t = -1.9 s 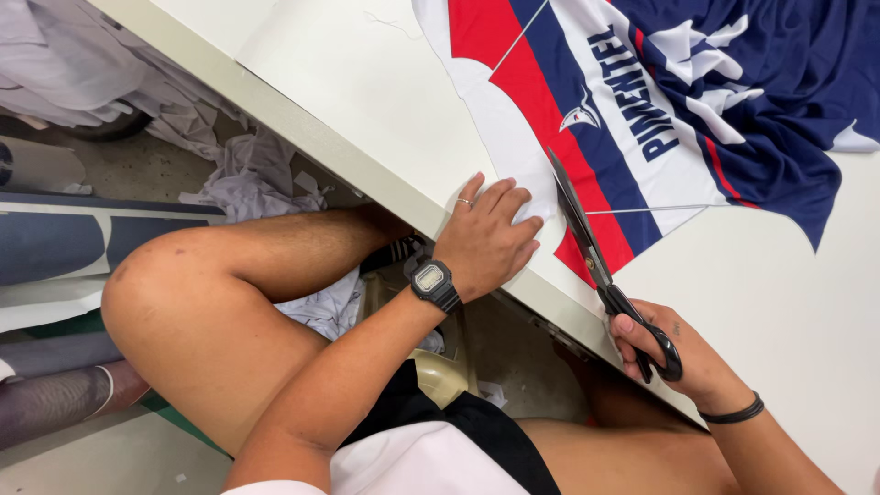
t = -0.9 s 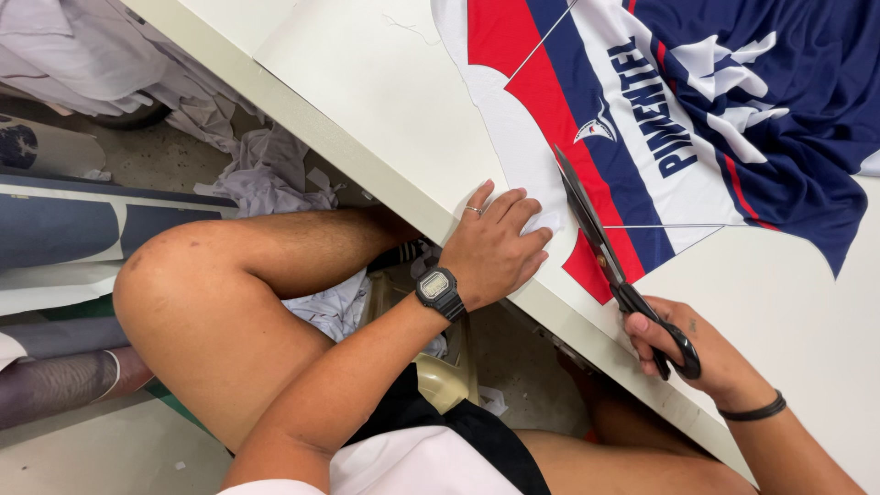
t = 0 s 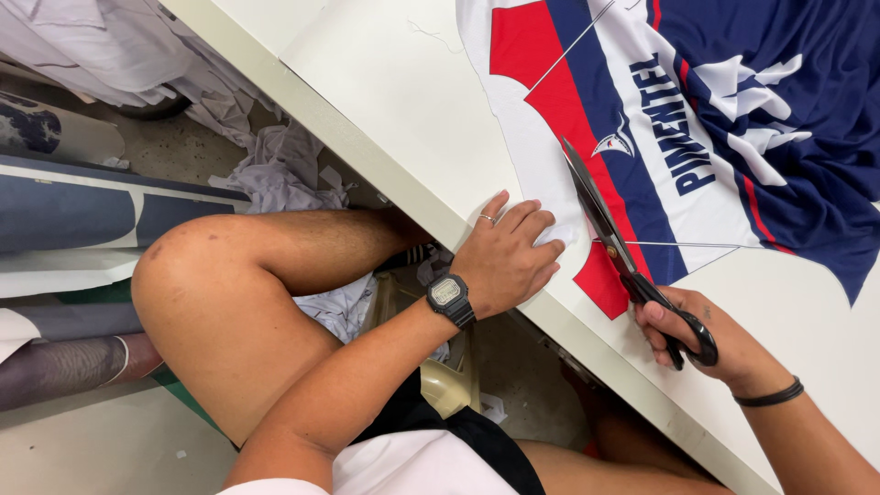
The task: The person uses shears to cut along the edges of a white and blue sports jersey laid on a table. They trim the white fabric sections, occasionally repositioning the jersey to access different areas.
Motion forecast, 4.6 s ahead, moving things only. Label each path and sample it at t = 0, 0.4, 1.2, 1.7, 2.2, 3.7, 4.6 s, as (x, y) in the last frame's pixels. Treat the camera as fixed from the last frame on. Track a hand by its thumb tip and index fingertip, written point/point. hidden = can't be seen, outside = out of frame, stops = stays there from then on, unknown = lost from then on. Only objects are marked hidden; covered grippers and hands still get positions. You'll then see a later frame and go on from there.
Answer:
large black shears: (626, 264) (622, 247) (633, 228) (627, 214) (633, 204) (649, 201) (691, 309)
navy, white and red jersey: (708, 127) (705, 124) (711, 121) (701, 122) (702, 118) (710, 91) (730, 199)
left hand: (552, 266)/(557, 245) (552, 266)/(555, 245) (551, 268)/(556, 247) (553, 270)/(556, 248) (552, 270)/(553, 251) (545, 203)/(541, 199) (509, 261)/(514, 233)
right hand: (642, 299)/(642, 326) (637, 281)/(652, 311) (655, 260)/(666, 284) (649, 249)/(672, 275) (652, 240)/(684, 262) (712, 239)/(680, 253) (671, 384)/(714, 358)

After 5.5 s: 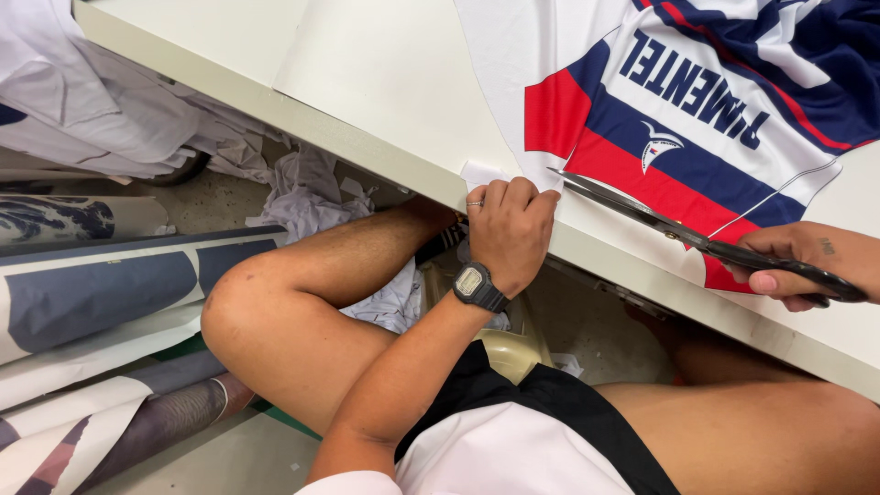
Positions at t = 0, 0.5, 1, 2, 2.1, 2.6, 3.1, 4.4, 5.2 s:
large black shears: (694, 241) (698, 229) (691, 228) (741, 164) (740, 171) (763, 180) (812, 193) (652, 320) (649, 325)
navy, white and red jersey: (701, 76) (702, 77) (697, 78) (701, 48) (720, 45) (731, 46) (802, 46) (735, 105) (735, 105)
left hand: (547, 203)/(555, 192) (548, 201)/(552, 196) (549, 202)/(551, 196) (520, 70)/(518, 35) (521, 57)/(516, 6) (687, 10)/outside (620, 119)/(621, 46) (574, 204)/(590, 152) (577, 205)/(592, 153)
right hand: (751, 285)/(754, 276) (742, 274)/(756, 265) (731, 273)/(760, 264) (723, 243)/(779, 213) (729, 234)/(775, 214) (757, 244)/(805, 211) (779, 257)/(827, 238) (648, 361)/(640, 395) (648, 365)/(637, 397)

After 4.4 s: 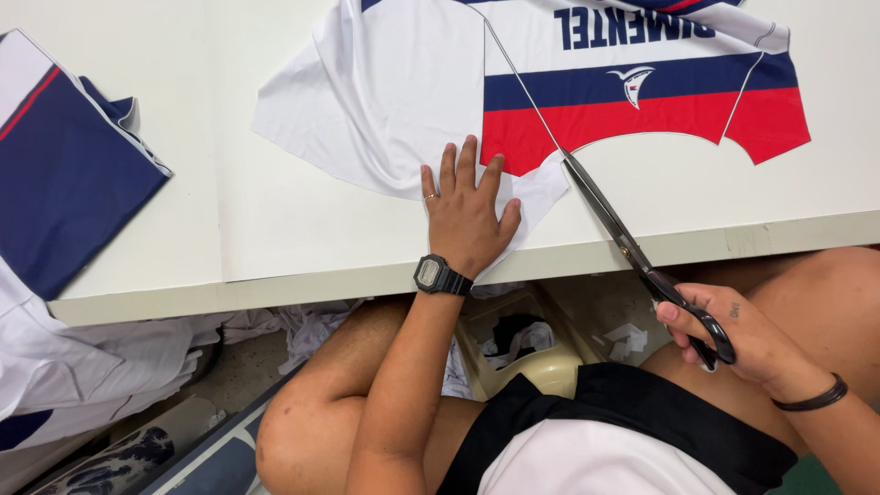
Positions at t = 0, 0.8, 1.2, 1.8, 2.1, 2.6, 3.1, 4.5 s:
large black shears: (638, 261) (640, 265) (722, 189) (674, 217) (711, 178) (607, 187) (599, 202) (580, 186)
navy, white and red jersey: (584, 55) (584, 55) (594, 31) (612, 28) (603, 31) stops
left hand: (513, 204)/(499, 157) (516, 203)/(502, 156) (502, 182)/(479, 149) outside (447, 8)/outside (472, 163)/(456, 137) (470, 117)/(455, 82) (464, 126)/(446, 82)
right hand: (653, 300)/(669, 330) (658, 302)/(670, 332) (731, 264)/(771, 257) (674, 288)/(687, 247) (747, 238)/(731, 220) (665, 200)/(652, 231) (668, 229)/(646, 260) (622, 213)/(619, 235)

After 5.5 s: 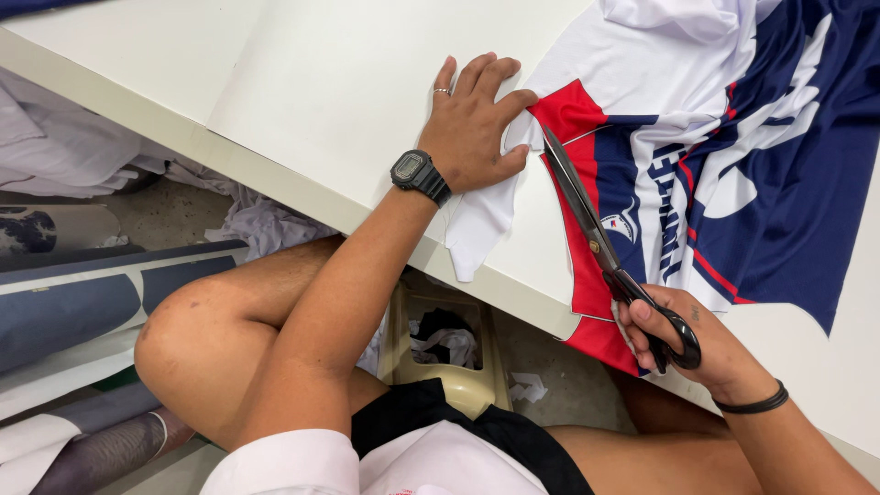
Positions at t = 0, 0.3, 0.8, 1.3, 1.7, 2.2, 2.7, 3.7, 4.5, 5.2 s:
large black shears: (606, 257) (608, 241) (620, 228) (629, 217) (630, 203) (636, 195) (633, 183) (599, 161) (698, 276) (865, 278)
white fabric scrap: hidden hidden hidden hidden hidden hidden hidden (467, 188) (242, 306) hidden
left hand: (519, 149)/(529, 99) (516, 149)/(526, 97) (513, 149)/(524, 96) (512, 146)/(524, 95) (508, 146)/(522, 93) (508, 148)/(521, 93) (506, 147)/(518, 93) (497, 131)/(507, 72) (194, 305)/(185, 285) (583, 249)/(595, 200)
right hand: (629, 299)/(621, 324) (628, 280)/(633, 310) (642, 269)/(668, 301) (649, 258)/(680, 281) (650, 241)/(690, 270) (655, 227)/(689, 244) (648, 217)/(692, 233) (623, 187)/(643, 212) (712, 337)/(749, 308) (805, 344)/(847, 357)

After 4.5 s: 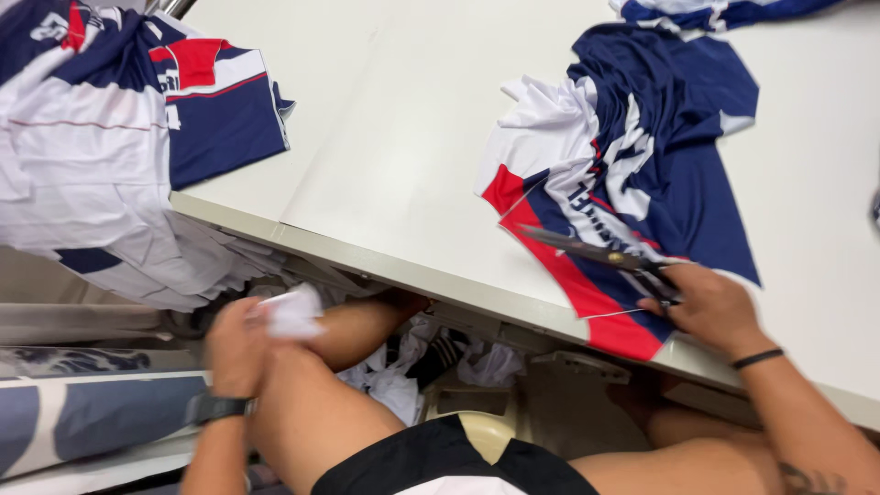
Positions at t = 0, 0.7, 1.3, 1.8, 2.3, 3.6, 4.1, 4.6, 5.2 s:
large black shears: (616, 260) (767, 246) (717, 239) (708, 213) (612, 351) (572, 315) (572, 317) (566, 305) (565, 298)
navy, white and red jersey: (626, 179) (626, 179) (659, 194) (656, 182) (653, 197) stops
left hand: (265, 306)/(260, 300) (524, 255)/(524, 222) (564, 157)/(558, 132) (534, 113)/(518, 90) (508, 230)/(485, 191) (512, 235)/(472, 190) stops
right hand: (644, 303)/(664, 275) (751, 311)/(798, 318) (703, 288)/(747, 279) (700, 267)/(747, 248) (645, 399)/(635, 414) (586, 351)/(591, 376) (585, 351)/(603, 383) (585, 333)/(588, 362) (578, 327)/(589, 355)

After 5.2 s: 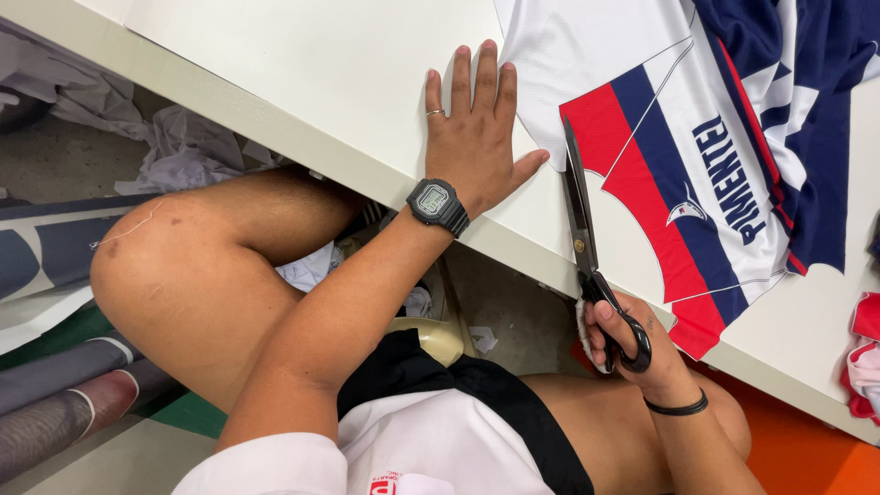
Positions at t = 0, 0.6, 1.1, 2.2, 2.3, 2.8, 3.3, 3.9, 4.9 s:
large black shears: (587, 257) (581, 250) (581, 231) (712, 243) (717, 239) (734, 172) (820, 53) (654, 208) (584, 374)
navy, white and red jersey: (715, 144) (715, 144) (715, 144) (706, 106) (713, 99) (722, 99) (717, 17) (706, 83) (653, 115)
left hand: (541, 153)/(506, 65) (540, 143)/(503, 65) (543, 143)/(506, 63) (556, 29)/outside (563, 44)/outside (655, 71)/(637, 24) outside (544, 266)/(549, 222) (610, 240)/(622, 186)
right hand: (602, 302)/(592, 324) (603, 292)/(585, 316) (598, 272)/(584, 299) (697, 297)/(734, 281) (701, 295)/(740, 278) (709, 220)/(747, 216) (733, 138)/(776, 131) (633, 281)/(659, 262) (581, 444)/(564, 426)

